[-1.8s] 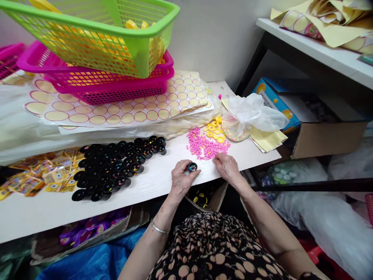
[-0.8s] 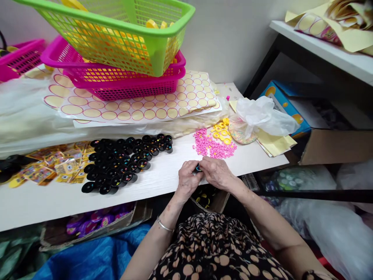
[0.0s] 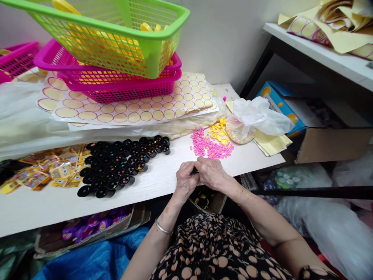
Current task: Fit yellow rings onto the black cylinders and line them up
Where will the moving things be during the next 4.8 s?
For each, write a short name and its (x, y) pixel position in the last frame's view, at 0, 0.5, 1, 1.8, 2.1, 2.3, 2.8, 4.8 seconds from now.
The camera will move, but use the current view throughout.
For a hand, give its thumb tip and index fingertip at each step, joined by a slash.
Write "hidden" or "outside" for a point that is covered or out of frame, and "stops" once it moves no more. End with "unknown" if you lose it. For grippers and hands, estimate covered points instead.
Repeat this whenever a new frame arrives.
yellow ring with tab: hidden hidden hidden (201, 181) (202, 174) (199, 168) (199, 167) (237, 193)
left hand: (198, 172)/(200, 169) (203, 172)/(200, 165) (202, 172)/(199, 164) (201, 178)/(198, 176) (200, 170)/(197, 168) (189, 161)/(189, 163) (198, 164)/(197, 167) (236, 190)/(230, 181)
right hand: (200, 171)/(197, 170) (211, 154)/(209, 155) (225, 141)/(226, 140) (202, 186)/(197, 177) (199, 179)/(195, 172) (197, 175)/(197, 167) (197, 172)/(196, 169) (242, 191)/(231, 185)

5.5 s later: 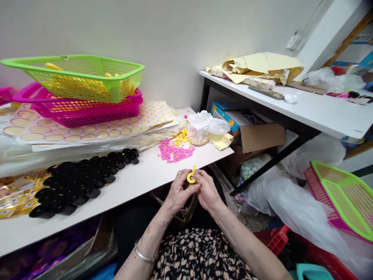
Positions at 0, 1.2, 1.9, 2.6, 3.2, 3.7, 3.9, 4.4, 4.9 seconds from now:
black cylinder: (191, 181) hidden (179, 202) hidden hidden hidden hidden hidden hidden
yellow ring with tab: (191, 178) (201, 203) (181, 199) hidden hidden hidden hidden hidden hidden
left hand: (197, 182)/(196, 172) (206, 213)/(205, 202) (171, 201)/(173, 188) (137, 160)/(134, 167) (164, 169)/(162, 167) (165, 169)/(162, 167) stops
right hand: (195, 173)/(194, 174) (203, 213)/(193, 202) (178, 207)/(174, 198) (179, 200)/(176, 195) (184, 159)/(183, 161) (177, 159)/(176, 162) (178, 161)/(176, 164) (179, 169)/(178, 168) (169, 163)/(168, 165)

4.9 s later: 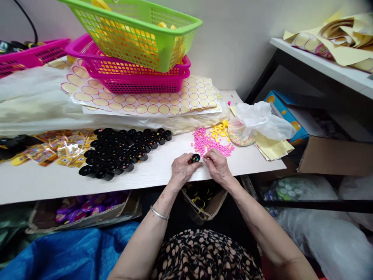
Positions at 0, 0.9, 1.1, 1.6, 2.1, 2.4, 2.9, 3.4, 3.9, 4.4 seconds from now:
black cylinder: (196, 158) (195, 158) (195, 158) (195, 158) (196, 159) (196, 159) (195, 161) (197, 162) (196, 161) (199, 168)
yellow ring with tab: hidden hidden hidden hidden (198, 177) (199, 175) (197, 157) (197, 159) (196, 159) (201, 164)
left hand: (200, 163)/(197, 160) (199, 163)/(196, 160) (199, 163)/(196, 160) (198, 164)/(195, 156) (198, 171)/(197, 179) (198, 171)/(198, 173) (193, 153)/(194, 157) (196, 153)/(197, 154) (197, 153)/(196, 154) (209, 172)/(204, 163)
right hand: (206, 159)/(204, 161) (204, 148)/(203, 151) (215, 136)/(217, 136) (215, 134)/(215, 135) (201, 179)/(198, 182) (197, 180)/(195, 175) (194, 162)/(196, 159) (197, 153)/(194, 155) (197, 152)/(196, 156) (208, 155)/(204, 162)

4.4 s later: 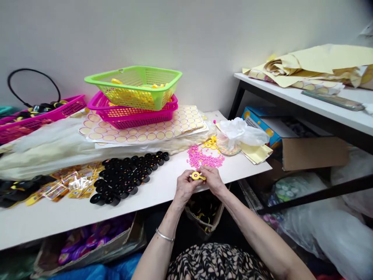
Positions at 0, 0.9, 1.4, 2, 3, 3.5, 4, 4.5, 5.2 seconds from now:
black cylinder: (195, 180) (220, 210) hidden hidden hidden hidden hidden hidden hidden
yellow ring with tab: (196, 176) (220, 205) (222, 212) (211, 211) hidden hidden hidden hidden hidden
black cylinder: hidden hidden hidden hidden hidden (161, 176) (188, 175) stops
left hand: (203, 181)/(199, 175) (226, 210)/(226, 201) (225, 217)/(224, 215) (215, 217)/(214, 216) (149, 179)/(146, 178) (164, 177)/(162, 174) (192, 178)/(189, 172) (193, 179)/(191, 173) (193, 180)/(191, 174)
right hand: (201, 167)/(198, 174) (227, 222)/(211, 195) (222, 223)/(213, 207) (208, 220)/(202, 210) (206, 216)/(203, 212) (202, 168)/(201, 169) (205, 171)/(201, 168) (203, 170)/(202, 173) (203, 174)/(201, 175)

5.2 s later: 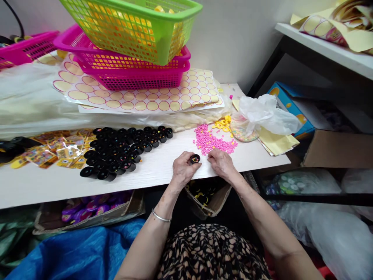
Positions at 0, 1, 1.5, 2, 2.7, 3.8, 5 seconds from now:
yellow ring with tab: hidden hidden hidden hidden (204, 166) (196, 157) (196, 160)
left hand: (199, 164)/(197, 157) (196, 164)/(199, 159) (198, 164)/(198, 158) (197, 164)/(197, 158) (202, 166)/(201, 166) (197, 153)/(197, 156) unknown
right hand: (210, 158)/(208, 160) (197, 159)/(193, 161) (223, 132)/(221, 129) (224, 130)/(221, 129) (209, 166)/(210, 168) (196, 161)/(195, 161) (196, 151)/(196, 157)

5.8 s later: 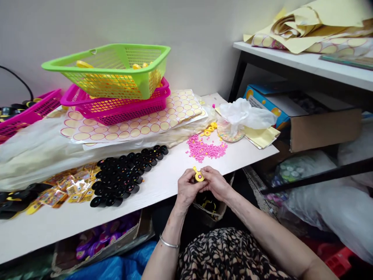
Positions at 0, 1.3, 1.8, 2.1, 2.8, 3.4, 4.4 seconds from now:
yellow ring with tab: (199, 177) (227, 206) (218, 206) (211, 198) hidden hidden hidden
black cylinder: hidden hidden hidden hidden hidden (178, 157) (185, 166)
left hand: (208, 183)/(203, 175) (234, 218)/(231, 205) (224, 216)/(224, 206) (179, 172)/(178, 165) (169, 149)/(164, 147) (180, 159)/(177, 156) (188, 168)/(188, 164)
right hand: (201, 171)/(202, 174) (231, 220)/(213, 199) (219, 218)/(207, 202) (212, 208)/(206, 198) (206, 172)/(205, 174) (202, 166)/(202, 168) (186, 162)/(186, 166)

